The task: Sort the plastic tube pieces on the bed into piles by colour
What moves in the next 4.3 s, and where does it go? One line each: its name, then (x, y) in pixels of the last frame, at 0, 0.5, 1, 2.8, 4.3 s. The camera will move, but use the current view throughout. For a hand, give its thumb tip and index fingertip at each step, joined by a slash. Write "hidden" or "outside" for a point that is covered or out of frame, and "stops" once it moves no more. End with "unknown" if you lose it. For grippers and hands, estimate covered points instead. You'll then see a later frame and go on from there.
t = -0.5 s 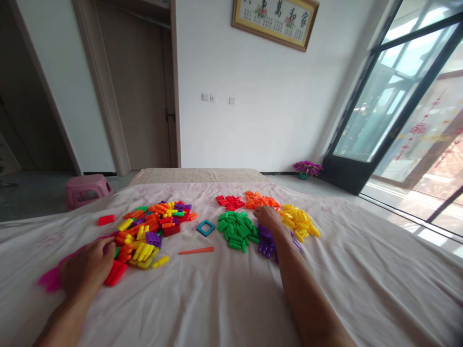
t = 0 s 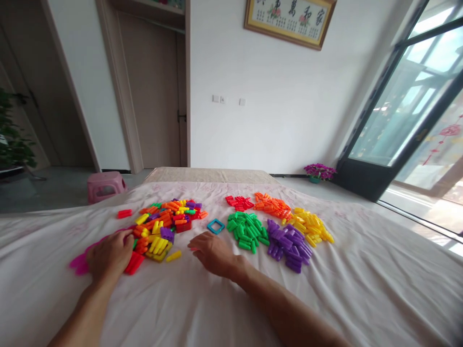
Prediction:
yellow single tube: (174, 256) (180, 262) (261, 206) hidden hidden
yellow tube block: (157, 246) (157, 246) (157, 246) (239, 207) hidden
orange tube block: hidden hidden hidden (176, 250) (185, 240)
red triple tube block: (134, 263) (134, 263) (148, 267) (162, 266) (162, 266)
left hand: (130, 234)/(131, 233) (130, 236)/(130, 234) (148, 237)/(150, 230) (147, 238)/(144, 234) unknown
right hand: (194, 254)/(186, 249) (184, 262)/(178, 260) (267, 209)/(260, 205) (240, 212)/(243, 209) (194, 236)/(189, 238)

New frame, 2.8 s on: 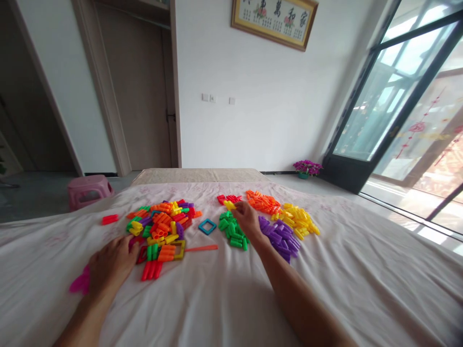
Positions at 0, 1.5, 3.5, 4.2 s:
orange tube block: (167, 253) (176, 242) hidden hidden
right hand: (231, 210)/(234, 207) (184, 237)/(179, 240) (259, 213)/(252, 214) (174, 251)/(165, 241)

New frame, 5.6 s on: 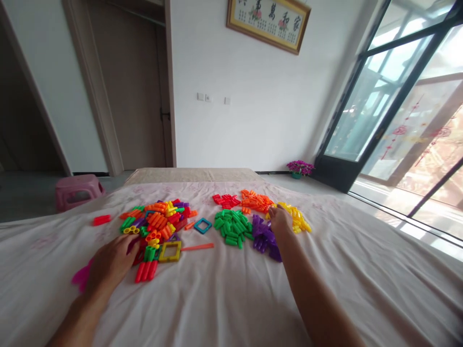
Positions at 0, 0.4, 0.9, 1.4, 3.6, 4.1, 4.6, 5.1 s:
orange tube piece: hidden hidden hidden hidden (156, 241) (156, 241) (169, 243) hidden
left hand: (137, 241)/(138, 236) (123, 238)/(124, 234) (126, 239)/(123, 231) (131, 240)/(129, 231) unknown

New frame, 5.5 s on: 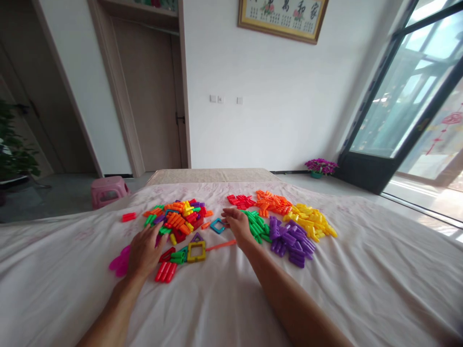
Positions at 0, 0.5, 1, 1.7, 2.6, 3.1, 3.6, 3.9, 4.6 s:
orange tube block: hidden (184, 227) (192, 234) (243, 205) hidden hidden hidden hidden hidden
orange tube piece: hidden hidden hidden (202, 232) (202, 233) (221, 217) hidden hidden hidden
left hand: (164, 234)/(163, 223) (174, 228)/(170, 219) (183, 234)/(184, 230) (149, 233)/(149, 232) (151, 233)/(152, 232) stops
right hand: (225, 218)/(223, 211) (208, 236)/(199, 229) (199, 239)/(194, 228) (246, 207)/(245, 201) (204, 237)/(200, 233) (224, 217)/(222, 221) (253, 206)/(249, 199) (203, 234)/(193, 224) (237, 211)/(231, 206)

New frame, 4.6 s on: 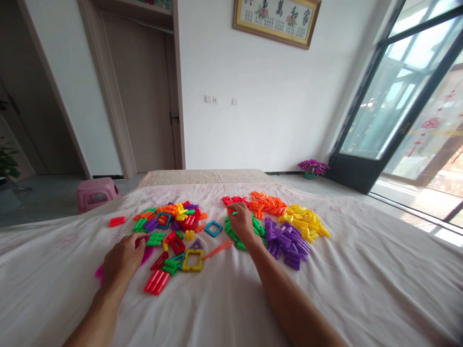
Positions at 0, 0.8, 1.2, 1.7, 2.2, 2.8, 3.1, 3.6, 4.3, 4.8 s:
short yellow tube piece: (190, 235) (188, 236) (243, 207) hidden hidden hidden hidden hidden hidden hidden
red tube piece: hidden hidden hidden hidden (190, 221) (187, 224) (202, 217) (237, 198) hidden hidden
right hand: (233, 214)/(227, 209) (194, 244)/(185, 243) (244, 211)/(242, 200) (271, 213)/(265, 206) (211, 234)/(210, 233) (188, 229)/(186, 221) (201, 221)/(204, 226) (241, 202)/(240, 196) (190, 222)/(188, 218) (190, 221)/(190, 218)

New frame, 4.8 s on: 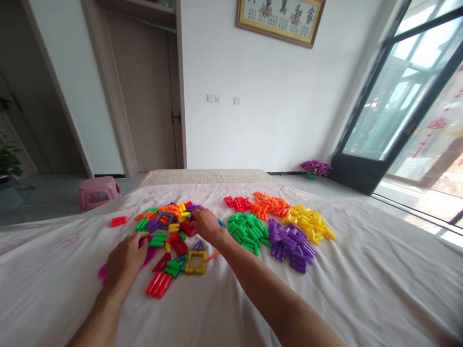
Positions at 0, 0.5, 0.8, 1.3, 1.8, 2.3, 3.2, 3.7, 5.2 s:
purple tube piece: (192, 216) (263, 216) (273, 230) hidden hidden hidden hidden hidden hidden
right hand: (192, 221)/(192, 218) (266, 214)/(259, 213) (275, 223)/(270, 221) (268, 240)/(262, 232) (200, 233)/(194, 231) (194, 219)/(194, 221) (217, 223)/(212, 221) (171, 237)/(174, 235) (179, 233)/(176, 228)

